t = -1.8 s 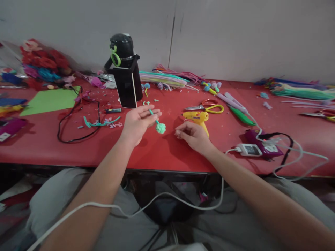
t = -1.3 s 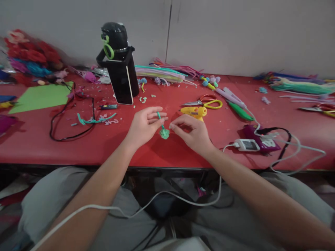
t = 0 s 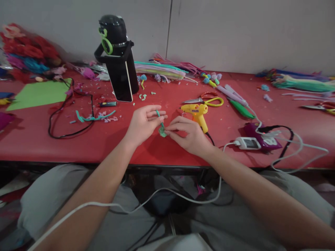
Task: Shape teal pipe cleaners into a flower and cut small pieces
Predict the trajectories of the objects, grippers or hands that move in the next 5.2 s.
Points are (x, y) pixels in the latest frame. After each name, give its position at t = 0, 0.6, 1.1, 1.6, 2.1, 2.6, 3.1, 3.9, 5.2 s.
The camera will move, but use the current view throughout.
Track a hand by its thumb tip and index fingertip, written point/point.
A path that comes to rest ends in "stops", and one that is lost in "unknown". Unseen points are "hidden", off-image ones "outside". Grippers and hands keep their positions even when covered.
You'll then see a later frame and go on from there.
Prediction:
teal pipe cleaner flower: (162, 130) (164, 129) (164, 130) (165, 131) (166, 132) (164, 128) (157, 125) (153, 123) (137, 120)
yellow hot glue gun: (197, 110) (197, 110) (197, 110) (197, 110) (197, 110) (197, 110) (197, 110) (182, 124) (193, 105)
left hand: (166, 118)/(163, 109) (167, 116)/(163, 105) (169, 117)/(165, 105) (170, 120)/(169, 106) (170, 120)/(169, 107) (165, 117)/(164, 104) (159, 113)/(159, 101) (157, 112)/(156, 101) (140, 105)/(137, 97)
right hand: (167, 132)/(164, 135) (167, 126)/(176, 132) (166, 129)/(180, 133) (166, 131)/(177, 132) (167, 131)/(176, 131) (168, 130)/(175, 131) (194, 127)/(211, 131) (175, 132)/(175, 134) (186, 94)/(191, 87)

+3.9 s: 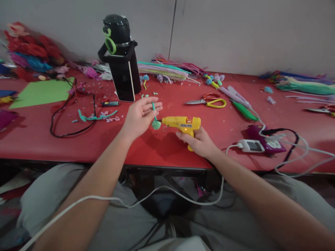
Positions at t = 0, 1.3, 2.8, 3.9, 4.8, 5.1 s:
teal pipe cleaner flower: (156, 123) (140, 120) (137, 123) (167, 134) stops
yellow hot glue gun: (185, 125) (197, 107) stops
left hand: (160, 112)/(159, 101) (143, 105)/(140, 97) (138, 109)/(137, 100) (173, 121)/(172, 110) stops
right hand: (177, 133)/(177, 135) (189, 95)/(195, 88) (147, 92)/(144, 93) (179, 125)/(179, 126) (177, 127)/(174, 130) (177, 124)/(177, 130)

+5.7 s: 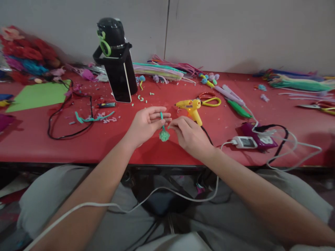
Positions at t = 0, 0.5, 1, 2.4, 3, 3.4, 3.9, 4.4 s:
teal pipe cleaner flower: (164, 135) (164, 135) (163, 133) (163, 132) (159, 126) (155, 124) (149, 122) (150, 124)
yellow hot glue gun: (191, 106) (191, 106) (191, 106) (191, 106) (191, 106) (189, 107) (181, 121) (180, 122)
left hand: (169, 121)/(167, 111) (169, 122)/(167, 111) (167, 120)/(165, 109) (167, 119)/(165, 109) (162, 114)/(159, 104) (158, 112)/(155, 98) (151, 111)/(149, 97) (150, 112)/(150, 97)
right hand: (174, 126)/(169, 129) (171, 129)/(168, 132) (172, 130)/(167, 133) (172, 131)/(166, 132) (184, 121)/(188, 127) (183, 116)/(192, 118) (174, 129)/(172, 129) (172, 131)/(168, 127)

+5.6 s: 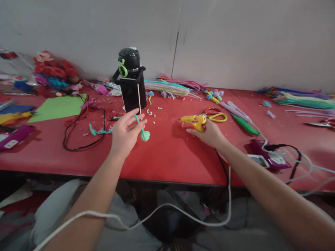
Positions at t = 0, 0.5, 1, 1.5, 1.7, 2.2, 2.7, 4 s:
teal pipe cleaner flower: (145, 135) (140, 130) (141, 128) (157, 133) (167, 139) (176, 141) (175, 143) (177, 148)
small mint pipe cleaner snippet: hidden hidden hidden (159, 107) (179, 121) hidden hidden (179, 143)
left hand: (146, 122)/(140, 110) (140, 117)/(135, 108) (142, 116)/(136, 106) (157, 120)/(154, 109) (169, 126)/(167, 114) (178, 129)/(176, 115) (177, 131)/(174, 117) (180, 135)/(178, 123)
right hand: (189, 128)/(195, 123) (155, 107)/(152, 105) (146, 102)/(149, 102) (156, 110)/(156, 105) (177, 125)/(176, 119) (188, 137)/(189, 141) (189, 139)/(190, 142) (183, 144)/(180, 145)

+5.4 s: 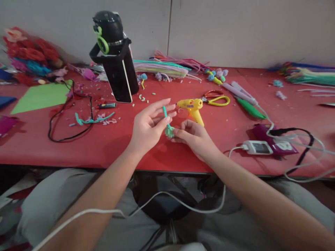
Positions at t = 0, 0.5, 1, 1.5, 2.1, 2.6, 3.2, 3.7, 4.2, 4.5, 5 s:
teal pipe cleaner flower: (169, 131) (170, 132) (169, 133) (169, 133) (166, 131) (169, 131) (170, 134) (167, 129) (158, 127) (158, 127) (154, 125)
yellow hot glue gun: (193, 106) (193, 106) (193, 106) (193, 106) (193, 106) (193, 106) (193, 106) (193, 106) (193, 106) (191, 107) (183, 124)
left hand: (173, 118)/(172, 101) (175, 120)/(174, 104) (174, 122)/(175, 105) (173, 121)/(174, 104) (168, 118)/(167, 102) (170, 119)/(169, 100) (173, 121)/(173, 104) (166, 116)/(165, 101) (157, 113)/(153, 94) (158, 115)/(156, 98) (152, 112)/(148, 96)
right hand: (173, 128)/(185, 130) (172, 133)/(185, 132) (172, 130)/(184, 134) (174, 129)/(182, 133) (175, 134)/(171, 131) (176, 128)/(181, 131) (172, 132)/(186, 135) (177, 125)/(179, 133) (195, 117)/(206, 121) (185, 116)/(192, 121) (176, 132)/(180, 141)

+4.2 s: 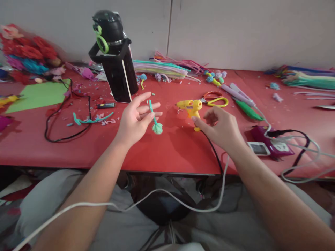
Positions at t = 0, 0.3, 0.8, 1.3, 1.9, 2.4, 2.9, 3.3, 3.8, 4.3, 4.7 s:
teal pipe cleaner flower: (157, 128) (158, 128) (154, 126) (153, 126) (153, 126) (148, 121) (130, 117) (129, 118) (134, 121) (156, 129) (163, 133)
yellow hot glue gun: (192, 107) (191, 108) (182, 125) (182, 125) (182, 125) (181, 127) (188, 105) stops
small mint pipe cleaner snippet: hidden hidden hidden hidden hidden hidden hidden hidden (146, 98) (176, 134) (174, 126)
left hand: (157, 114)/(153, 94) (158, 115)/(155, 98) (151, 112)/(148, 96) (150, 112)/(144, 94) (149, 112)/(143, 93) (142, 108)/(134, 90) (125, 103)/(113, 85) (123, 102)/(113, 85) (131, 107)/(124, 91) (155, 114)/(151, 101) (163, 119)/(159, 105)
right hand: (194, 118)/(205, 122) (184, 117)/(191, 122) (175, 133)/(179, 142) (175, 134)/(183, 142) (175, 134)/(184, 142) (175, 135)/(181, 143) (183, 97)/(191, 85) (145, 92)/(146, 92) (150, 100)/(146, 100) (180, 132)/(177, 135) (182, 128)/(172, 130)

